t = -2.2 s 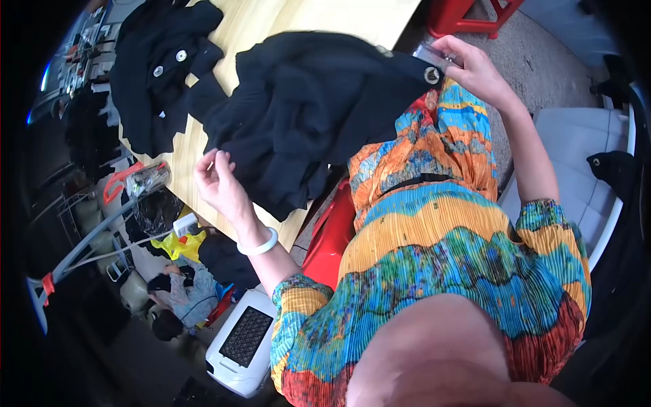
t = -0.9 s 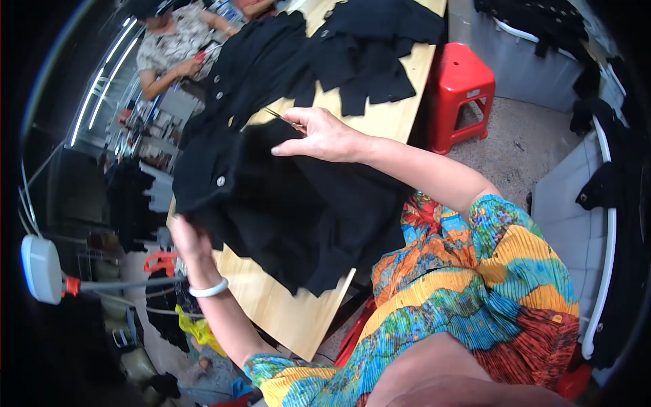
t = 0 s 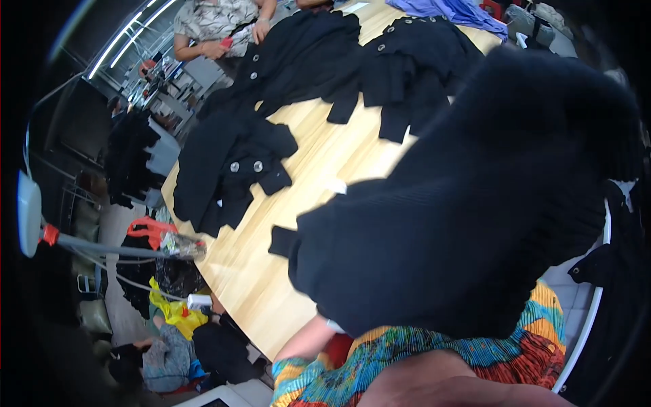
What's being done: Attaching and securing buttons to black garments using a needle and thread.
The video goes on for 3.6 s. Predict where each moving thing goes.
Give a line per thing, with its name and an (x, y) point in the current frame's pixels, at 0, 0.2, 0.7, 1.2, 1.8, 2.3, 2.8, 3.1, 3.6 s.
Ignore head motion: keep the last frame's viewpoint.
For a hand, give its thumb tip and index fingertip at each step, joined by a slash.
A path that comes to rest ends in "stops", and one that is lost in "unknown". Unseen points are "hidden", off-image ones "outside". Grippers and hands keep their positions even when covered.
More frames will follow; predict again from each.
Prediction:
black buttoned cardigan: (458, 209) (431, 182) (424, 77) stops
black buttoned cardigan: hidden hidden hidden (613, 328) (613, 328) (613, 328) (605, 341) (613, 339) (592, 320)
metal thread snips: hidden hidden (394, 98) (391, 161) (563, 295) (605, 352) (606, 347) (597, 333) (571, 301)
left hand: (386, 260)/(379, 240) (366, 254)/(355, 239) (406, 148)/(407, 131) (505, 240)/(494, 234) (523, 281)/(523, 280) (514, 289)/(511, 287) (514, 290)/(511, 287) (533, 290)/(530, 289) (585, 271)/(584, 279)
right hand: (433, 93)/(413, 68) (448, 56)/(428, 41) (380, 99)/(380, 98) (441, 140)/(443, 141) (590, 244)/(591, 240) (600, 352)/(609, 349) (603, 343)/(603, 350) (607, 322)/(609, 326) (569, 299)/(574, 298)

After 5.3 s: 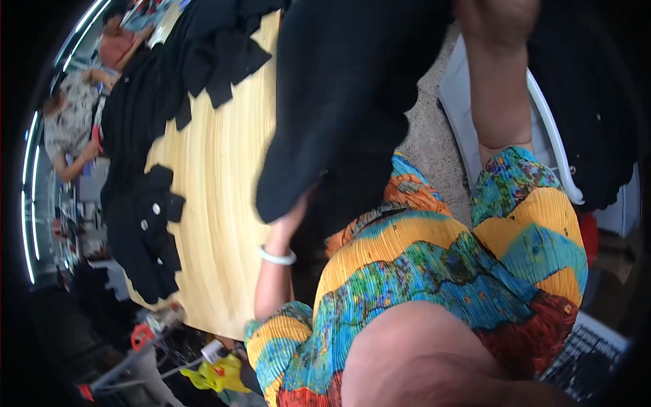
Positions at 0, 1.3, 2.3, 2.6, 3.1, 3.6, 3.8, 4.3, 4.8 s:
black buttoned cardigan: (346, 102) (437, 148) (253, 183) (185, 231) (259, 203) (285, 193) (276, 192) (280, 188) (283, 193)
metal thread snips: hidden hidden hidden hidden (221, 97) (292, 75) (287, 69) (229, 131) (220, 141)
left hand: (311, 180)/(310, 182) (369, 155)/(370, 139) (123, 248)/(90, 197) (179, 301)/(136, 297) (242, 235)/(226, 223) (203, 174)/(227, 184) (214, 183)/(219, 178) (223, 183)/(207, 165) (225, 176)/(215, 166)

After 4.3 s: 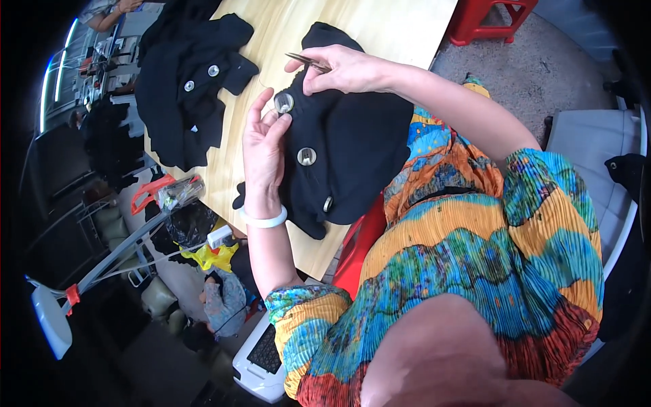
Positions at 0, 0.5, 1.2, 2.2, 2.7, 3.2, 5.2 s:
metal thread snips: (308, 62) (295, 70) (300, 60) (303, 63) (305, 63) (306, 63) (321, 99)
left hand: (288, 117)/(274, 91) (292, 110)/(282, 94) (253, 110)/(260, 111) (279, 109)/(278, 105) (308, 111)/(297, 100) (287, 106)/(286, 103) (293, 118)/(296, 113)
right hand: (306, 89)/(288, 68) (296, 95)/(279, 76) (297, 90)/(287, 76) (301, 93)/(291, 79) (301, 93)/(292, 79) (303, 95)/(293, 81) (325, 107)/(328, 90)

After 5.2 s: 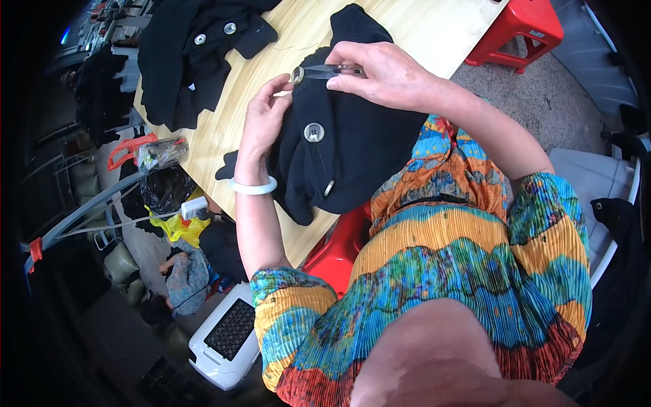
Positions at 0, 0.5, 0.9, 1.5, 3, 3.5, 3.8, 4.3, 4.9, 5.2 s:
black buttoned cardigan: (346, 127) (346, 128) (347, 129) (349, 127) (351, 129) (345, 135) (345, 135) (345, 140) (342, 143) (344, 135)
metal thread snips: (331, 71) (337, 79) (337, 83) (341, 83) (331, 99) (326, 83) (351, 76) (351, 104) (335, 108) (327, 134)
left hand: (292, 91)/(294, 86) (289, 90)/(290, 86) (277, 89)/(282, 82) (286, 89)/(288, 83) (272, 88)/(280, 90) (245, 95)/(256, 96) (256, 139)/(249, 131) (312, 146)/(302, 144) (299, 142)/(287, 139) (299, 140)/(295, 141)
right hand: (334, 80)/(339, 63) (339, 90)/(343, 74) (335, 95)/(343, 78) (340, 97)/(346, 81) (307, 89)/(306, 101) (312, 75)/(306, 86) (338, 71)/(341, 83) (338, 101)/(332, 108) (331, 120)/(328, 110) (324, 146)/(325, 141)

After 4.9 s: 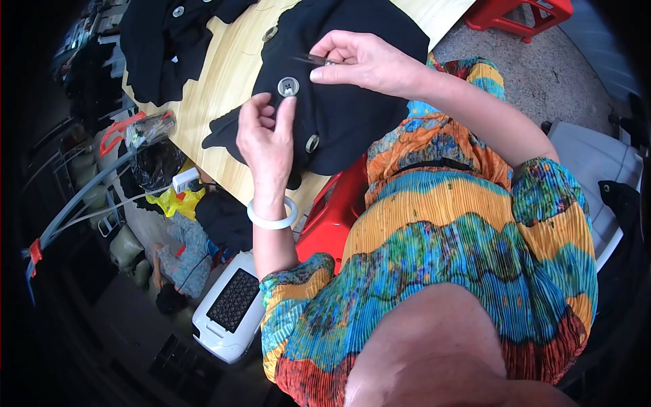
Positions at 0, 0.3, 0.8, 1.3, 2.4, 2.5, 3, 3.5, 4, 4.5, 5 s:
black buttoned cardigan: (331, 99) (333, 91) (334, 70) (334, 70) (327, 70) (327, 69) (328, 71) (316, 87) stops
metal thread snips: (320, 61) (314, 91) (320, 88) (311, 87) (308, 96) (308, 99) (298, 96) (318, 99) (295, 131) (286, 136) (319, 104)
left hand: (284, 102)/(272, 99) (284, 99)/(281, 101) (278, 98)/(281, 93) (286, 104)/(293, 99) (274, 99)/(284, 99) (276, 101)/(285, 100) (281, 106)/(288, 104) (258, 125)/(264, 123) (259, 127)/(265, 125) (259, 125)/(265, 124) (192, 137)/(185, 135)
right hand: (317, 73)/(314, 64) (311, 103)/(313, 99) (298, 104)/(307, 103) (293, 104)/(296, 105) (313, 101)/(316, 108) (312, 100)/(315, 111) (298, 98)/(306, 111) (317, 110)/(321, 93) (298, 135)/(312, 123) (287, 141)/(304, 131) (321, 106)/(328, 107)

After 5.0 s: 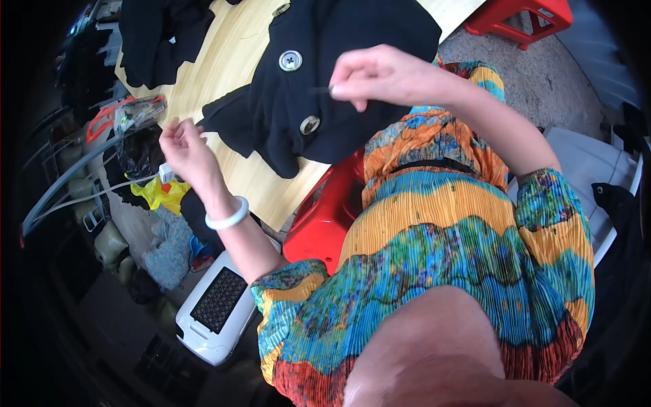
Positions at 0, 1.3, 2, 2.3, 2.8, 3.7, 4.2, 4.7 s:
black buttoned cardigan: (331, 76) (338, 68) (338, 70) (340, 58) (348, 57) (336, 81) (345, 62) (351, 70)
metal thread snips: (331, 91) (305, 44) (308, 45) (300, 80) (296, 70) (283, 35) outside outside
left hand: (188, 119)/(180, 117) (285, 93)/(272, 84) (262, 84)/(264, 84) (259, 77)/(267, 74) (266, 83)/(272, 78) (283, 126)/(271, 118) (275, 92)/(278, 74) (284, 92)/(288, 74)
right hand: (335, 93)/(339, 95) (293, 67)/(287, 50) (301, 61)/(299, 44) (309, 77)/(311, 81) (301, 68)/(298, 80) (295, 35)/(290, 26) outside outside

